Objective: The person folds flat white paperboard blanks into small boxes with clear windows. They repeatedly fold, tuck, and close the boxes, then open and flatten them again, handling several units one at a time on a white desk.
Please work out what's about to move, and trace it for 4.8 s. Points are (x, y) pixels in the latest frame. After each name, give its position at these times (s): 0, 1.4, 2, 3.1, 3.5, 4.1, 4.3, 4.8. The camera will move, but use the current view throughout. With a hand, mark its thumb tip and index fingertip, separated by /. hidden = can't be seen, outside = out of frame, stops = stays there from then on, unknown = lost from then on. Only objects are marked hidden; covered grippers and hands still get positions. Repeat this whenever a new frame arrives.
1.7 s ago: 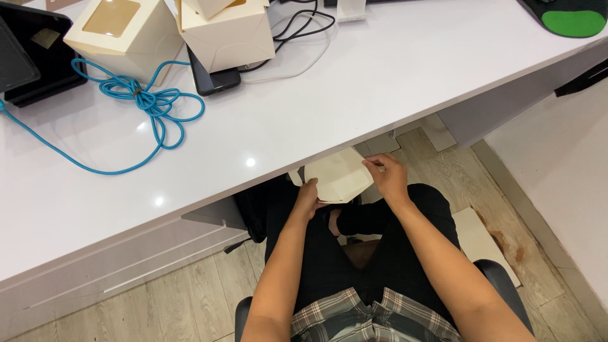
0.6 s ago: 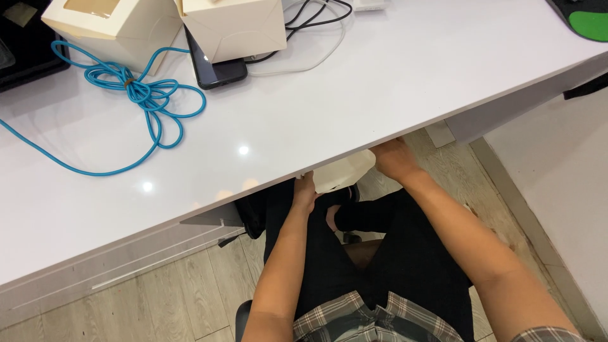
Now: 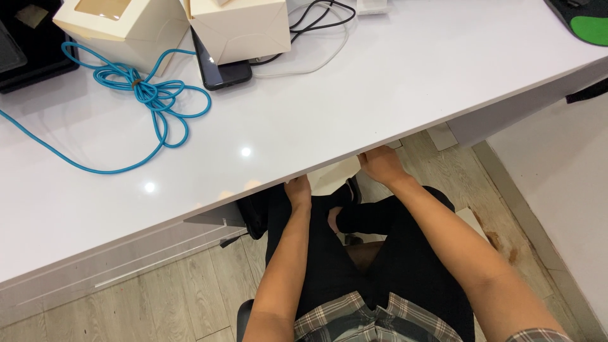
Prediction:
white paperboard window box: (333, 176) (340, 183) (334, 189) (334, 191) (344, 189) (355, 203) (400, 213) (479, 260)
left hand: (310, 168)/(308, 173) (317, 161)/(300, 166) (314, 165)/(299, 175) (304, 170)/(296, 173) (312, 163)/(304, 168) (320, 178)/(329, 181) (362, 197)/(375, 203) (415, 249)/(440, 240)
right hand: (362, 154)/(363, 157) (367, 169)/(356, 161) (374, 186)/(354, 177) (365, 197)/(358, 184) (397, 190)/(380, 181) (400, 226)/(402, 189) (457, 250)/(457, 202) outside/(550, 278)

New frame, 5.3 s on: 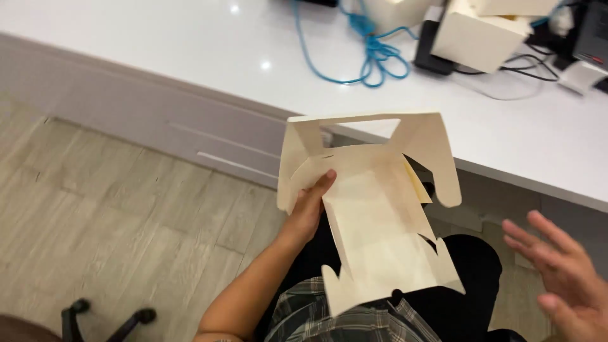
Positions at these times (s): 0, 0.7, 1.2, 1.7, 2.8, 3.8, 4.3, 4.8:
white paperboard window box: (371, 209) (316, 209) (336, 244) (394, 237) (509, 254) (210, 50) (196, 34) (265, 38)
left hand: (332, 174)/(344, 173) (272, 191)/(279, 192) (303, 240)/(308, 227) (354, 230)/(364, 215) (476, 251)/(483, 224) (191, 82)/(184, 65) (174, 43)/(142, 42) (302, 23)/outside
right hand: (510, 285)/(501, 241) (341, 213)/(332, 190) (337, 226)/(337, 213) (385, 212)/(381, 193) (564, 299)/(569, 288) (555, 40)/(602, 3) (518, 19)/outside (548, 11)/outside

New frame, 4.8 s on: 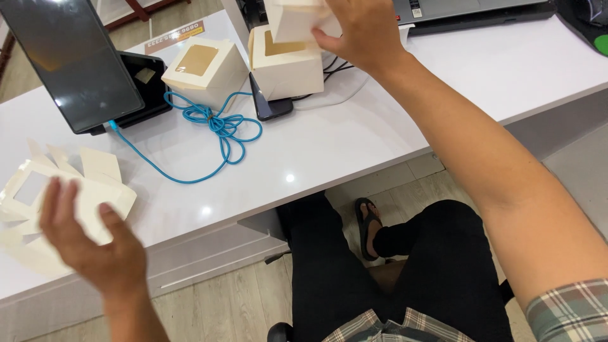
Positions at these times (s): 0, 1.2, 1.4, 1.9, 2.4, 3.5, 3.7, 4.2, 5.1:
white paperboard window box: (299, 17) (433, 170) (439, 212) (394, 223) (355, 214) (365, 212) (368, 218) (363, 219) (368, 231)
left hand: (96, 204)/(68, 186) (426, 206)/(409, 177) (434, 246)/(410, 194) (374, 223)/(366, 193) (354, 213)/(332, 194) (366, 211)/(344, 199) (357, 208)/(340, 198) (359, 221)/(349, 201) (322, 201)/(321, 194)
right hand: (318, 33)/outside (487, 204)/(501, 186) (487, 247)/(504, 230) (408, 213)/(410, 192) (361, 214)/(367, 188) (369, 235)/(379, 182) (380, 219)/(385, 182) (379, 218)/(373, 197) (386, 192)/(381, 180)

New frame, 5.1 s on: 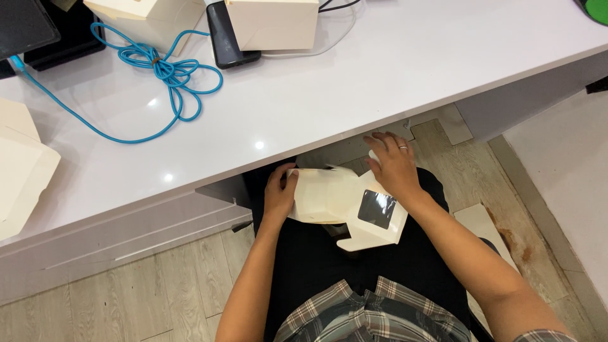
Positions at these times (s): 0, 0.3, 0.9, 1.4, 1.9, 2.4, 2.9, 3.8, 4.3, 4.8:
white paperboard window box: (344, 201) (335, 176) (348, 178) (340, 185) (351, 174) (350, 182) (355, 189) (361, 179) (366, 182) (393, 246)
left hand: (296, 169)/(295, 162) (291, 167)/(286, 166) (333, 205)/(326, 201) (334, 200)/(328, 199) (324, 194)/(319, 192) (329, 200)/(328, 200) (317, 187)/(316, 189) (328, 209)/(336, 203) (327, 212)/(326, 206) (334, 302)/(350, 266)
right hand: (364, 161)/(360, 148) (339, 216)/(329, 199) (349, 202)/(346, 204) (344, 208)/(342, 201) (347, 192)/(345, 192) (343, 208)/(344, 199) (349, 209)/(353, 202) (366, 197)/(364, 198) (397, 188)/(390, 185) (472, 200)/(463, 203)

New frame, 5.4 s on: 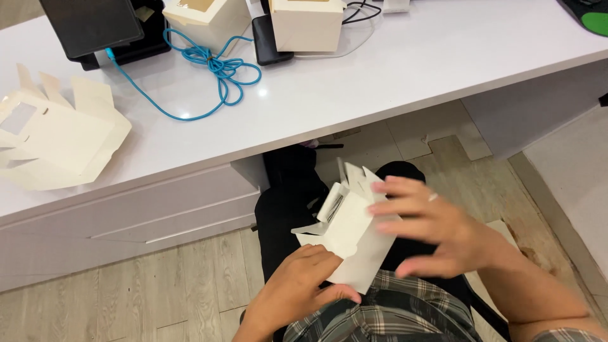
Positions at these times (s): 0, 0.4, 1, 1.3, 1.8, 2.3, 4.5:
white paperboard window box: (353, 233) (350, 268) (326, 280) (316, 279) (230, 325) (42, 149) (70, 136)
left hand: (357, 299)/(330, 282) (343, 302)/(340, 291) (324, 308)/(323, 300) (332, 327)/(316, 287) outside outside unknown
right hand: (397, 244)/(383, 206) (352, 283)/(345, 269) (335, 308)/(336, 294) (327, 275)/(331, 269) (316, 291)/(303, 293) (84, 156)/(59, 175) (148, 187)/(91, 178)

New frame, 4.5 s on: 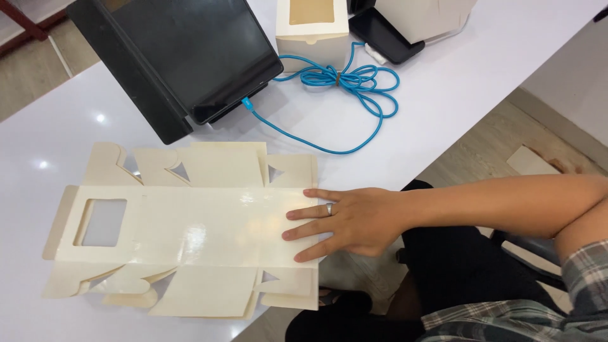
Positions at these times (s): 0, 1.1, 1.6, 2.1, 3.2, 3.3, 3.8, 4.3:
white paperboard window box: (188, 228) (187, 215) (197, 225) (224, 210) stops
white paperboard window box: hidden hidden hidden outside (598, 91) (589, 80) outside outside
right hand: (349, 242)/(300, 261) (339, 230)/(293, 249) (359, 239)/(309, 246) outside/(498, 129) (561, 147)/(536, 101) (555, 132)/(533, 90) (578, 159)/(558, 98) (601, 164)/(572, 101)

